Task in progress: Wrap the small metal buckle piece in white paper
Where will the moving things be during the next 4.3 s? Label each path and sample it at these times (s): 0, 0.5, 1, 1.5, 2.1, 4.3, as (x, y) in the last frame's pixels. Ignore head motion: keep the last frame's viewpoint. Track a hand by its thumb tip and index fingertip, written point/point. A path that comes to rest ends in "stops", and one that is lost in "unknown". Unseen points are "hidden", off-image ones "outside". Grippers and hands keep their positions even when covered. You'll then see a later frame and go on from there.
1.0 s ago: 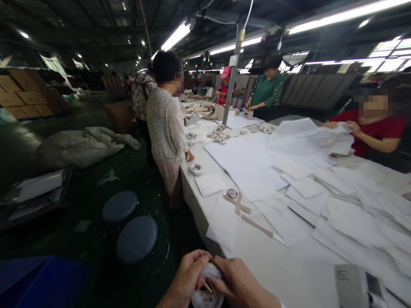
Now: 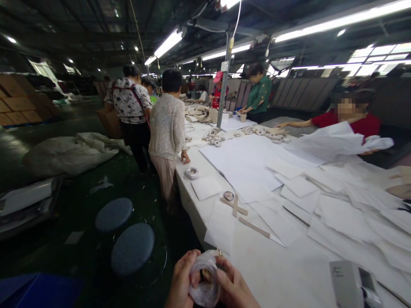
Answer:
coiled white-wrapped strap with gold buckle: (205, 280) (204, 288) (204, 292) (196, 299) outside hidden
left hand: (196, 250)/(200, 255) (198, 254)/(201, 258) (196, 263)/(201, 272) (200, 290)/(196, 294) (199, 298)/(195, 301) unknown
right hand: (218, 267)/(212, 257) (210, 261)/(206, 276) (210, 282)/(209, 281) (199, 303)/(199, 292) (198, 293)/outside (288, 278)/(283, 273)

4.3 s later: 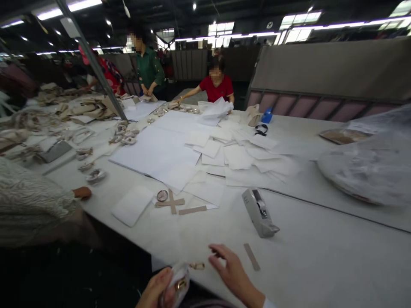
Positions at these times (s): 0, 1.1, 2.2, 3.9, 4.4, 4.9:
coiled white-wrapped strap with gold buckle: hidden (172, 233) (187, 231) (193, 220) (191, 222) (190, 223)
short beige and white paper strip: (252, 257) (205, 220) (192, 236) (189, 214) (186, 218) (184, 219)
right hand: (213, 261)/(212, 253) (204, 219)/(201, 227) (193, 230)/(192, 245) (190, 224)/(187, 230) (192, 221)/(197, 225) (195, 232)/(190, 234)

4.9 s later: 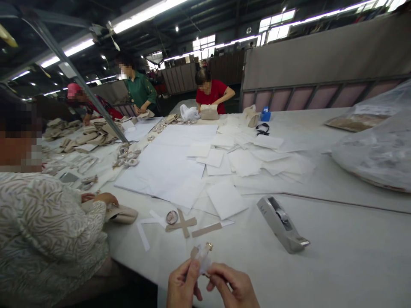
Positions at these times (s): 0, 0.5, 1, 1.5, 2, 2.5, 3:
coiled white-wrapped strap with gold buckle: (203, 261) (204, 278) (204, 285) (200, 296) (206, 302) (202, 303) outside
short beige and white paper strip: (196, 256) (202, 269) (201, 275) (201, 287) (205, 293) (207, 297) (207, 302)
left hand: (197, 259)/(203, 270) (207, 272)/(211, 289) (201, 275)/(209, 294) (199, 273)/(207, 295) (200, 277)/(205, 297) (205, 299)/(212, 304) (206, 304)/(213, 304)
right hand: (211, 274)/(205, 277) (216, 279)/(205, 279) (206, 275)/(207, 273) (208, 288)/(200, 282) (215, 293)/(203, 294) (214, 293)/(208, 288) (207, 303)/outside

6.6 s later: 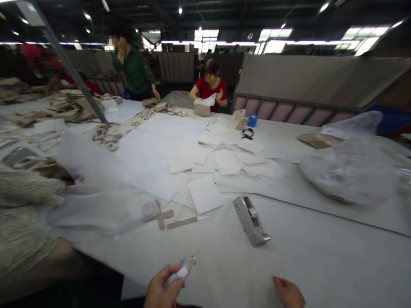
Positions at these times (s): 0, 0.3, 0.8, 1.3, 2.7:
coiled white-wrapped strap with gold buckle: hidden (180, 271) (170, 276) (171, 275) (179, 284)
short beige and white paper strip: hidden (186, 272) (178, 276) (178, 273) (181, 277)
right hand: (271, 271)/(270, 277) (205, 271)/(206, 281) (182, 271)/(188, 292) (182, 275)/(182, 285) (184, 279)/(177, 266)

